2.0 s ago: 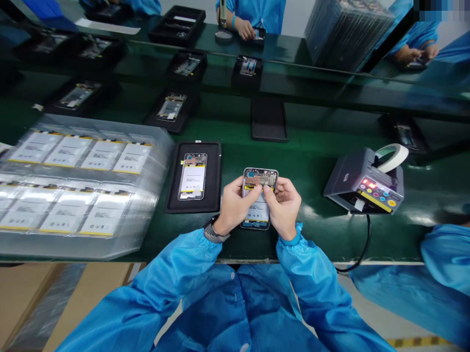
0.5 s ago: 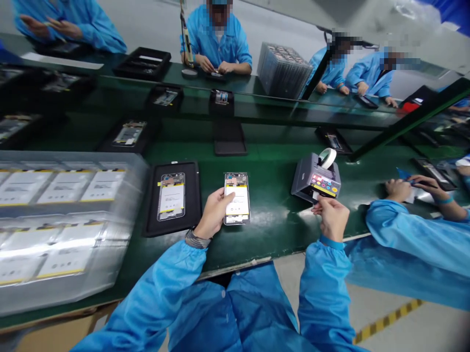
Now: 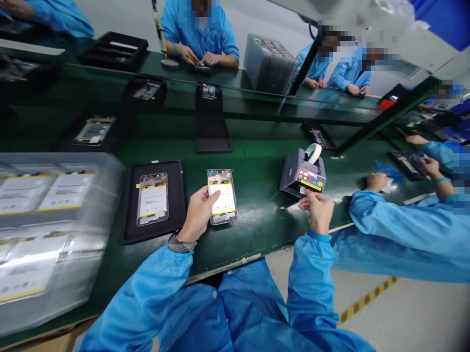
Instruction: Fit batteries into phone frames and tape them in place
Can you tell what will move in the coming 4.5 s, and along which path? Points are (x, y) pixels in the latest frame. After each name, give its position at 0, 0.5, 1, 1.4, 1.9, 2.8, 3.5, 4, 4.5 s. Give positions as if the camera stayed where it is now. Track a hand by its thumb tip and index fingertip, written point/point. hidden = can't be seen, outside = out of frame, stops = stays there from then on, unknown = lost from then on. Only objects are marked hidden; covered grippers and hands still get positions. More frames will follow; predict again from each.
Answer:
phone frame with white battery fitted: (222, 197) (219, 196) (218, 194) (217, 194) (220, 193) (227, 196) (227, 190) (227, 192) (191, 129)
small piece of white tape: (303, 191) (288, 199) (231, 209) (229, 210) (226, 210) hidden hidden hidden hidden
left hand: (225, 191)/(221, 186) (224, 191)/(221, 186) (223, 189)/(220, 183) (223, 190)/(220, 184) (223, 189)/(221, 182) (221, 177)/(215, 174) (227, 190)/(221, 188) (228, 188)/(222, 187) (185, 118)/(174, 119)
right hand: (304, 190)/(305, 196) (289, 199)/(289, 202) (230, 209)/(235, 213) (230, 209)/(235, 213) (226, 208)/(231, 203) (220, 200)/(223, 200) (233, 191)/(235, 191) (230, 188)/(232, 193) (222, 194)/(219, 197)

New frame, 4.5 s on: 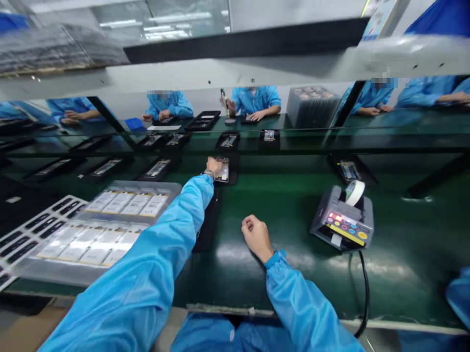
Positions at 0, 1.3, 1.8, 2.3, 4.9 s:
phone frame with white battery fitted: (222, 169) (186, 166) stops
left hand: (228, 158)/(222, 159) (130, 207)/(121, 207) unknown

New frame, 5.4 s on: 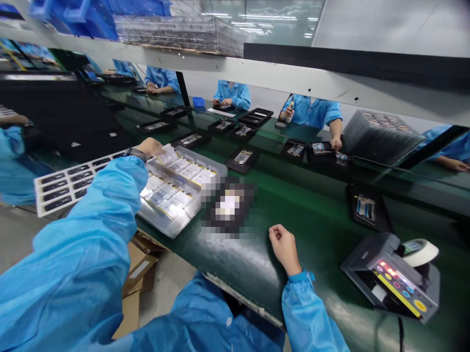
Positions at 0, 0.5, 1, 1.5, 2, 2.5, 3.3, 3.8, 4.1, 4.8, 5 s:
open phone frame: (365, 208) (365, 208) (365, 208) (357, 197) (349, 186) (272, 210) (259, 218) (264, 225) (265, 228) stops
white battery with yellow edges: hidden (250, 190) (259, 199) (257, 198) (260, 197) (262, 205) (257, 219) (262, 225) (264, 228) stops
right hand: (271, 229)/(270, 235) (296, 207)/(294, 209) (355, 197)/(367, 201) unknown

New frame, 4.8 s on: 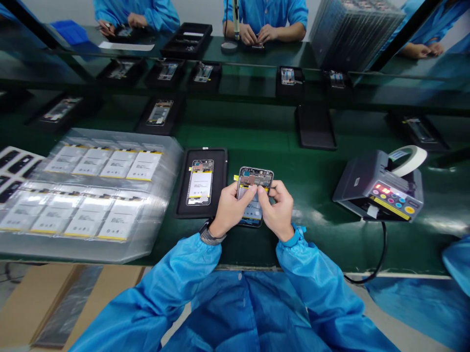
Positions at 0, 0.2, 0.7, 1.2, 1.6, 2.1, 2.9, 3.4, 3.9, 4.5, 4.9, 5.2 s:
open phone frame: (253, 197) (254, 197) (255, 199) (257, 201) (255, 200) (245, 194) (258, 196) (260, 192) (261, 192) (261, 191) (264, 188) (266, 182)
white battery with yellow edges: (253, 203) (253, 205) (255, 208) (257, 209) (255, 207) (244, 197) (258, 199) (261, 194) (262, 195) (262, 194) (265, 191) (265, 184)
small piece of white tape: (373, 211) (373, 211) (373, 211) (373, 211) (373, 211) (373, 211) (373, 213) (280, 218) (267, 213) (267, 214) hidden hidden
left hand: (258, 187)/(256, 186) (257, 188)/(254, 190) (256, 193)/(255, 195) (260, 189)/(258, 191) (259, 186)/(256, 189) (254, 179)/(250, 182) (265, 196)/(262, 189) (265, 194)/(263, 186) (264, 193)/(262, 186) (263, 193)/(262, 185) (266, 196)/(265, 187) (270, 201)/(265, 194)
right hand: (259, 188)/(261, 190) (259, 190)/(262, 191) (259, 194)/(261, 191) (261, 191)/(263, 190) (258, 187)/(259, 187) (379, 222)/(374, 226) (374, 210)/(373, 219) (284, 217)/(285, 222) (268, 213)/(272, 217) (268, 212)/(277, 212) (267, 201)/(267, 203) (268, 193)/(270, 197)

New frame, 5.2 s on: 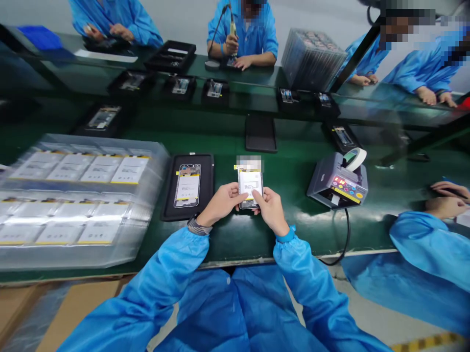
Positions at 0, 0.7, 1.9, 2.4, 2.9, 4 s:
open phone frame: (250, 183) (258, 129) (236, 128) stops
white battery with yellow edges: (250, 185) (267, 129) (215, 127) stops
white battery with yellow edges: hidden hidden (63, 168) (125, 166) (180, 149) (222, 169)
left hand: (253, 196)/(249, 192) (264, 134)/(255, 136) (78, 163)/(60, 173) (134, 159)/(118, 171) (175, 144)/(171, 153) (216, 161)/(219, 177)
right hand: (252, 190)/(254, 195) (256, 180)/(253, 184) (251, 174)/(250, 176) (252, 175)/(249, 177) (255, 171)/(252, 173) unknown

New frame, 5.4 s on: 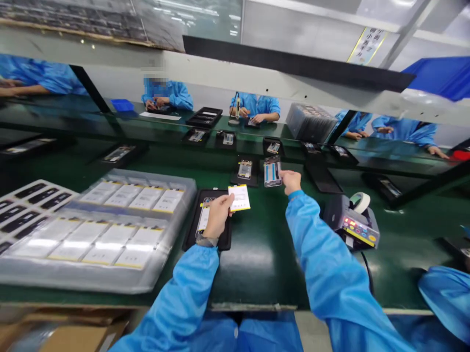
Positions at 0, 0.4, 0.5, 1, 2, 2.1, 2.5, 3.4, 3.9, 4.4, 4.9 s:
open phone frame: (272, 172) (252, 204) (252, 205) (247, 212) (253, 229) (253, 229) (252, 231) (255, 235) (255, 236) (254, 228) (252, 228)
white battery with yellow edges: (239, 198) (248, 205) (253, 207) (252, 212) (259, 225) (260, 224) (261, 227) (261, 231) (262, 232) (266, 226) (264, 227)
left hand: (238, 194)/(235, 202) (252, 202)/(246, 207) (255, 205)/(249, 209) (254, 207)/(242, 201) (263, 212)/(261, 213) (264, 213)/(261, 214) (264, 214)/(261, 217) (266, 215)/(264, 217) (267, 216)/(263, 219) (272, 226)/(267, 219) (269, 226)/(265, 218)
right hand: (274, 174)/(273, 177) (262, 211)/(262, 210) (263, 212)/(262, 210) (261, 215)/(260, 215) (265, 214)/(264, 214) (266, 215)/(264, 215) (266, 216)/(266, 219) (267, 216)/(268, 214) (266, 216)/(267, 215) (358, 249)/(358, 256) (351, 240)/(349, 248)

